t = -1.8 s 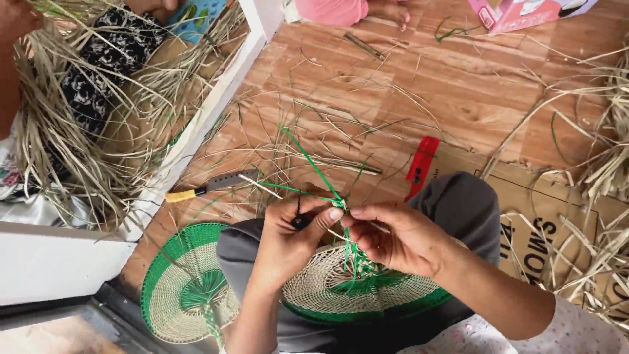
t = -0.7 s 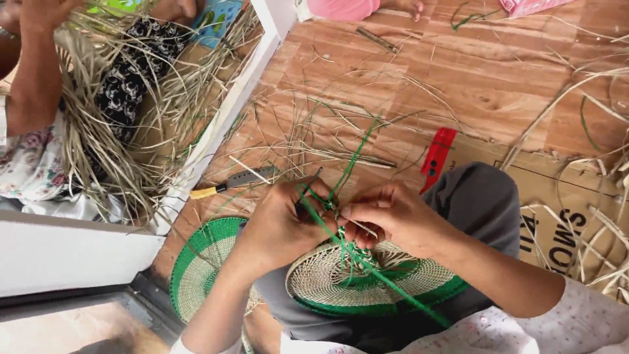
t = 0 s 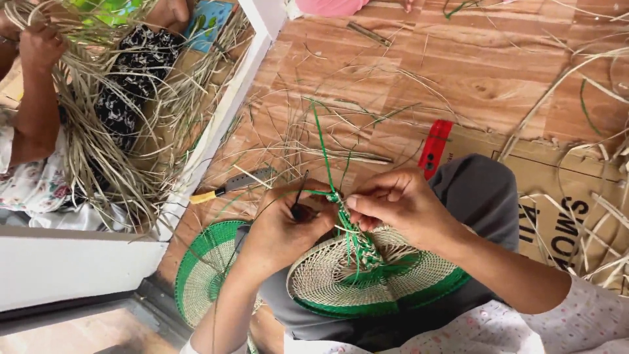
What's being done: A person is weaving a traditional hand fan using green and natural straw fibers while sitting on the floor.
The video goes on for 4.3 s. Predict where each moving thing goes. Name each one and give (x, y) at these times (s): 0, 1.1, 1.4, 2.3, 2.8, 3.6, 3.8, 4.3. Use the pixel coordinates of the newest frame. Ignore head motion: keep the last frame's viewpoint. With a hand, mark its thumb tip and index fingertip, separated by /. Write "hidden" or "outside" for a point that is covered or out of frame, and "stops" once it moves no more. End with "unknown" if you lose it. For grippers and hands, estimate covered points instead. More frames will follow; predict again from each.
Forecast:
green and natural woven straw fan: (374, 268) (379, 264) (378, 264) (370, 267) (361, 271) (369, 264) (370, 263) (359, 256)
small black awl: (298, 205) (291, 201) (290, 200) (288, 200) (294, 196) (305, 208) (316, 208) hidden
left hand: (341, 211)/(340, 203) (323, 203)/(321, 204) (321, 204)/(320, 207) (328, 207)/(325, 206) (325, 198)/(318, 201) (347, 216)/(339, 213) (355, 214)/(349, 209) (341, 202)/(337, 190)
right hand: (349, 206)/(344, 201) (338, 210)/(339, 222) (332, 214)/(333, 219) (340, 191)/(335, 198) (348, 220)/(344, 221) (343, 208)/(338, 194) (345, 192)/(339, 188) (337, 191)/(329, 185)

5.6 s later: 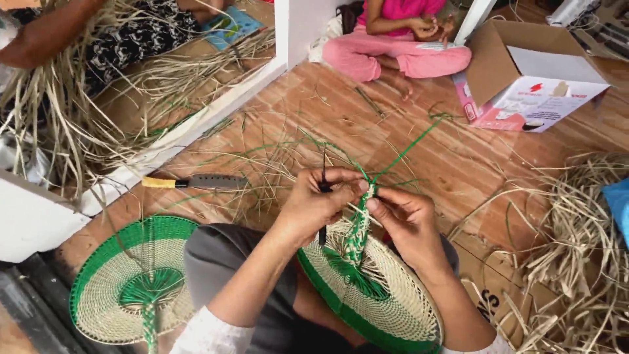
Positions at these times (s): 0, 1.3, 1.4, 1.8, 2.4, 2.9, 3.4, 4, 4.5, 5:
green and natural woven straw fan: (366, 280) (365, 278) (367, 280) (334, 233) (329, 199) (343, 216) (353, 224) (363, 223) (337, 212) (329, 217)
small black awl: (323, 191) (341, 186) (343, 190) (333, 183) (267, 226) (225, 224) (266, 262) (272, 238) (276, 223) (271, 231)
loose green straw strip: hidden hidden hidden hidden (308, 203) (230, 199) (277, 274) (285, 314) (284, 321) (282, 328)
left hand: (367, 185)/(366, 178) (376, 202)/(372, 188) (383, 202)/(376, 190) (379, 183)/(381, 185) (320, 231)/(312, 243) (277, 214)/(274, 220) (311, 278)/(305, 284) (234, 228)/(248, 228) (317, 217)/(319, 225) (315, 234)/(312, 227)
right hand: (367, 200)/(365, 192) (387, 193)/(383, 176) (390, 191)/(387, 182) (364, 216)/(373, 186) (365, 203)/(358, 195) (363, 207)/(354, 201) (367, 206)/(355, 200) (376, 211)/(362, 203) (323, 215)/(311, 205) (321, 221)/(307, 208)

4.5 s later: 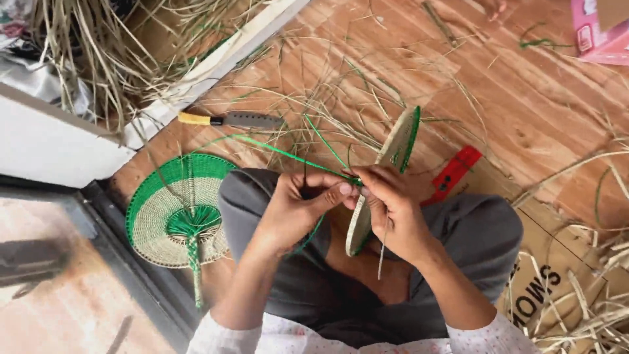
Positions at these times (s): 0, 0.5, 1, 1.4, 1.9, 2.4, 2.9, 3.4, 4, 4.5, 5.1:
green and natural woven straw fan: (381, 180) (371, 184) (367, 185) (365, 186) (360, 202) (368, 254) (376, 252) (372, 225) (365, 194) (340, 185) (331, 196)
small black awl: (305, 187) (300, 195) (310, 204) (310, 207) (307, 202) (313, 214) (327, 248) (326, 227) (350, 166) (398, 156) hidden
loose green straw strip: (311, 280) (309, 287) (306, 295) (306, 295) (306, 295) (306, 295) (306, 295) (306, 295) hidden hidden hidden
left hand: (355, 184)/(357, 194) (352, 202)/(349, 193) (365, 214)/(360, 206) (362, 214)/(360, 207) (363, 204)/(360, 197) (389, 232)/(391, 223) (396, 260)/(400, 258) (387, 238)/(388, 238) (418, 165)/(414, 164) (459, 163)/(450, 171) (325, 205)/(312, 202)
right hand: (364, 182)/(349, 168) (361, 188)/(344, 171) (361, 193)/(345, 176) (361, 197)/(344, 182) (373, 191)/(356, 176) (406, 209)/(397, 189) (414, 224)/(414, 204) (405, 200)/(414, 187) (422, 174)/(417, 165) (444, 200)/(424, 195) (485, 203)/(468, 202)

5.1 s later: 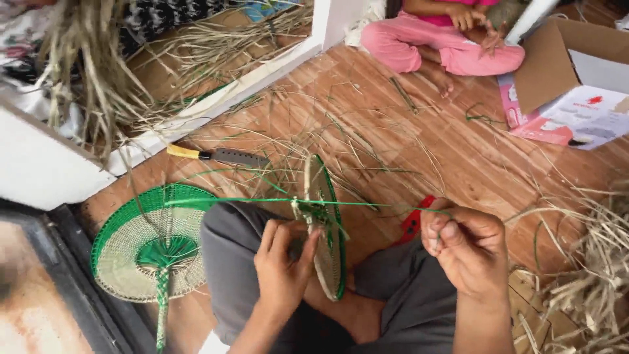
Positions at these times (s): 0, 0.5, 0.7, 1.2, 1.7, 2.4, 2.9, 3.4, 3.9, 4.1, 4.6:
green and natural woven straw fan: (323, 224) (335, 224) (339, 222) (350, 217) (349, 208) (352, 214) (361, 217) (362, 220) (359, 223) stops
left hand: (317, 233)/(305, 230) (354, 200)/(347, 189) (365, 208)/(363, 191) (373, 213)/(368, 199) (345, 222)/(352, 201) (350, 246)/(363, 221) (348, 245)/(367, 221) (354, 244)/(366, 220) (351, 244)/(368, 228) (344, 245)/(369, 225) (347, 242)/(363, 225)
right hand: (444, 230)/(432, 230) (414, 210)/(415, 199) (387, 194)/(386, 190) (379, 193)/(376, 188) (377, 193)/(375, 191) (379, 199)/(375, 201) (381, 205)/(380, 205) (375, 216)/(375, 213) (370, 220)/(373, 217) (368, 220)/(371, 216) (365, 219)/(367, 216)

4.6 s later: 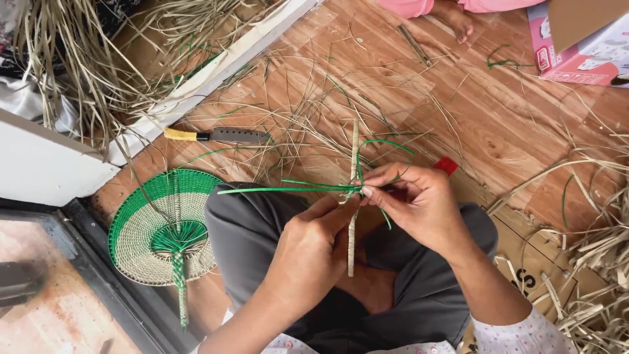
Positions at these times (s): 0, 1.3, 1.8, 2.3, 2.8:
left hand: (346, 221)/(363, 202) (352, 234)/(367, 203) (368, 215)/(377, 193) (382, 210)/(383, 197) (389, 214)/(390, 194)
right hand: (366, 194)/(369, 190) (379, 192)/(381, 186) (389, 191)/(390, 182) (412, 179)/(416, 177) (409, 184)/(416, 174)

